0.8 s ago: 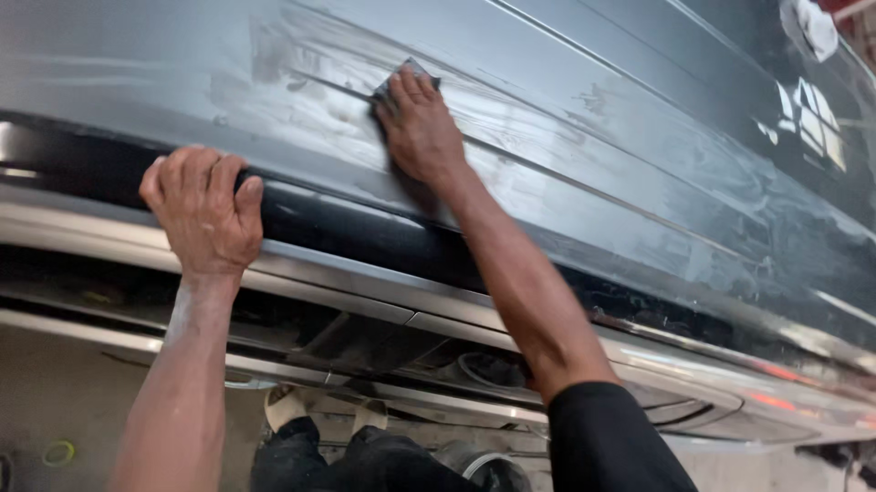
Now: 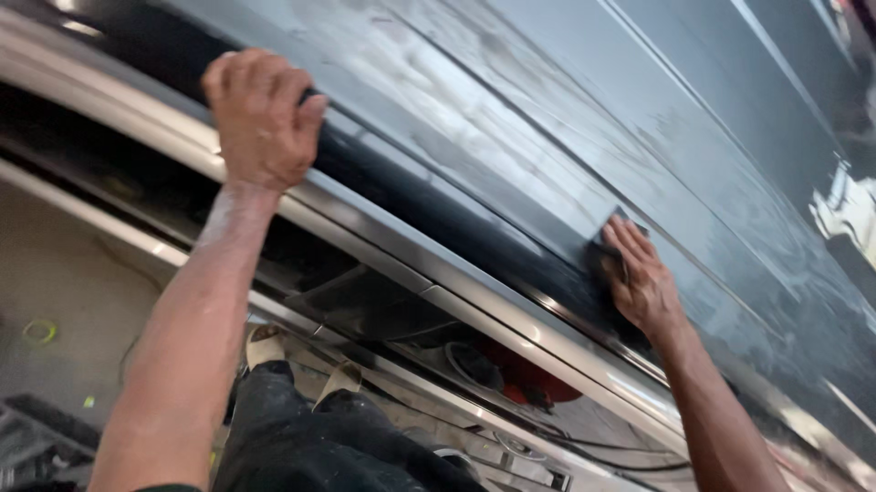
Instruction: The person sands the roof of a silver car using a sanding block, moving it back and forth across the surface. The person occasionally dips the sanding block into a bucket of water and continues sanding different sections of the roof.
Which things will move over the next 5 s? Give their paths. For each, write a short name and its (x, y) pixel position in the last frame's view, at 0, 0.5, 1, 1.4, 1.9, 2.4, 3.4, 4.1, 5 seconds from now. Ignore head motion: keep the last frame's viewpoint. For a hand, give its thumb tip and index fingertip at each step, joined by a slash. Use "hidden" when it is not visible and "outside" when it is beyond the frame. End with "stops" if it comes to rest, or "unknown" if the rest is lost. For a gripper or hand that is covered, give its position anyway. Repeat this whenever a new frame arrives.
dark sanding block with sandpaper: (616, 235) (519, 189) (451, 138) (370, 75) (589, 248) (593, 275) (498, 187) (390, 85) (454, 117)
left hand: (324, 96)/(307, 90) (339, 92)/(318, 81) (342, 93)/(326, 81) (336, 97)/(320, 88) (291, 106)/(286, 107) (273, 118)/(269, 111) (311, 101)/(303, 98) (340, 101)/(323, 81) (342, 94)/(322, 77)
right hand: (593, 251)/(596, 217) (527, 217)/(486, 184) (467, 169)/(419, 133) (412, 118)/(376, 88) (565, 261)/(588, 239) (576, 280)/(584, 268) (470, 194)/(490, 183) (391, 108)/(401, 84) (424, 127)/(445, 109)

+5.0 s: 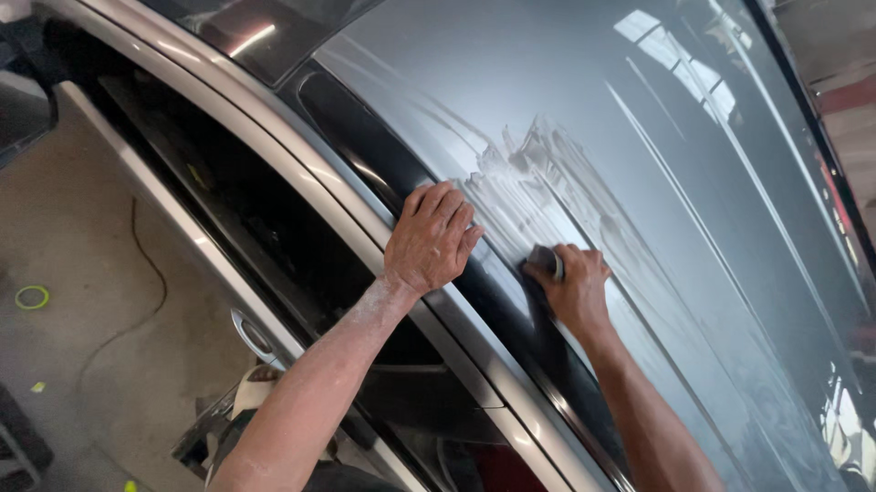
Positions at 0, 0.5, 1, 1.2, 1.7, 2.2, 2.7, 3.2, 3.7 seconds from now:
dark sanding block with sandpaper: (545, 261) (516, 247) (549, 290) (469, 200) (501, 231) (727, 473) (731, 464) (702, 462) (616, 375)
left hand: (480, 228)/(468, 210) (477, 230)/(467, 211) (476, 228)/(461, 214) (469, 228)/(457, 212) (460, 223)/(451, 209) (466, 221)/(461, 204) (551, 328)/(542, 311) (532, 325)/(521, 307) (545, 331)/(535, 310)
right hand: (518, 261)/(538, 251) (507, 250)/(515, 232) (531, 287)/(541, 277) (487, 221)/(492, 205) (491, 237)/(517, 234) (735, 471)/(728, 458) (738, 457)/(738, 442) (688, 459)/(690, 444) (593, 386)/(614, 367)

